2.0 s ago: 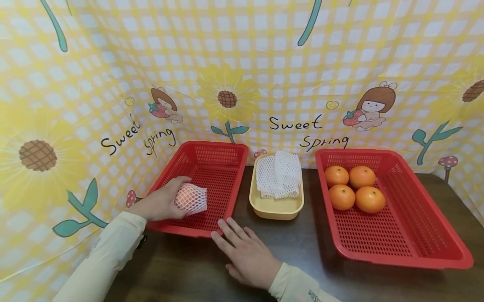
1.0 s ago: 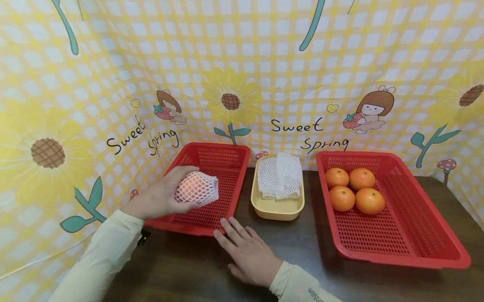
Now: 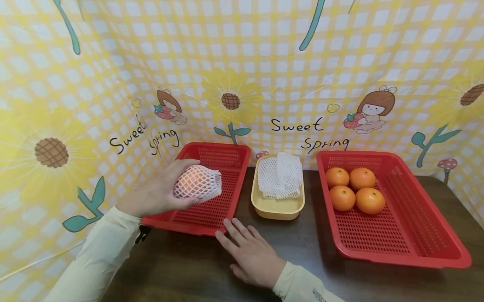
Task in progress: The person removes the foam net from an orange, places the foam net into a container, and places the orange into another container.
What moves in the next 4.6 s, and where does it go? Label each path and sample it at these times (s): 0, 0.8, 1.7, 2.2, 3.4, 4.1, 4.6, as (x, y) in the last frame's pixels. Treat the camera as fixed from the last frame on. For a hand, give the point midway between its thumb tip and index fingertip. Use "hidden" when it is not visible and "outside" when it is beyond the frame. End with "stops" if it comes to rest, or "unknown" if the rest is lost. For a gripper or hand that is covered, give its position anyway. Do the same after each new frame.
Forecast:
orange: (193, 183) (214, 196) (254, 226) (273, 252) (268, 259) (273, 259) (272, 258)
white foam net: (198, 183) (219, 196) (258, 228) (277, 254) (269, 260) stops
left hand: (194, 181) (215, 195) (253, 223) (270, 248) (266, 251) (251, 252) (249, 254)
right hand: (216, 249) (250, 253) (286, 254) (289, 257) (271, 264) (275, 255) (278, 256)

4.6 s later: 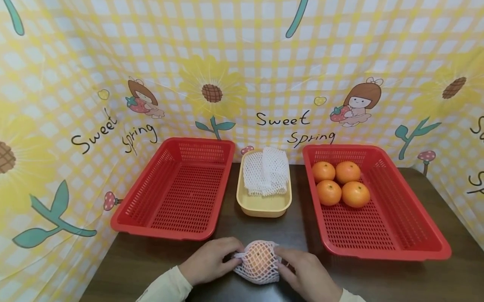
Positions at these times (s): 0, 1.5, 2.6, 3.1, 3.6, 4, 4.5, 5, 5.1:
orange: (259, 260) (278, 260) (305, 243) (327, 222) (339, 202) (341, 197) (335, 203) (333, 214) (333, 215)
left hand: (235, 257) (226, 256) (225, 256) (226, 257) stops
right hand: (265, 258) (270, 258) (294, 239) (316, 220) (326, 199) (326, 195) (321, 201) (320, 216) (320, 216)

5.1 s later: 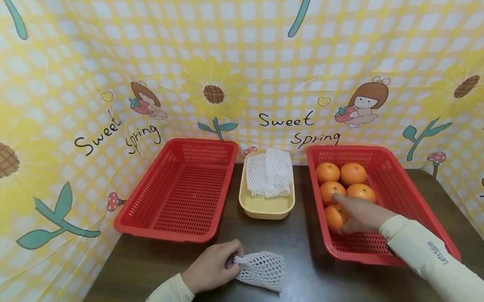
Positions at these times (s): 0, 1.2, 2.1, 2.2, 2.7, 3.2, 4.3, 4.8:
white foam net: (262, 269) (264, 264) (248, 219) (249, 213) (255, 182) (270, 176) (268, 191) (267, 190)
left hand: (230, 260) (233, 252) (221, 213) (222, 207) (229, 178) (245, 168) (248, 186) (247, 183)
right hand: (325, 219) (320, 201) (280, 222) (277, 224) (266, 225) stops

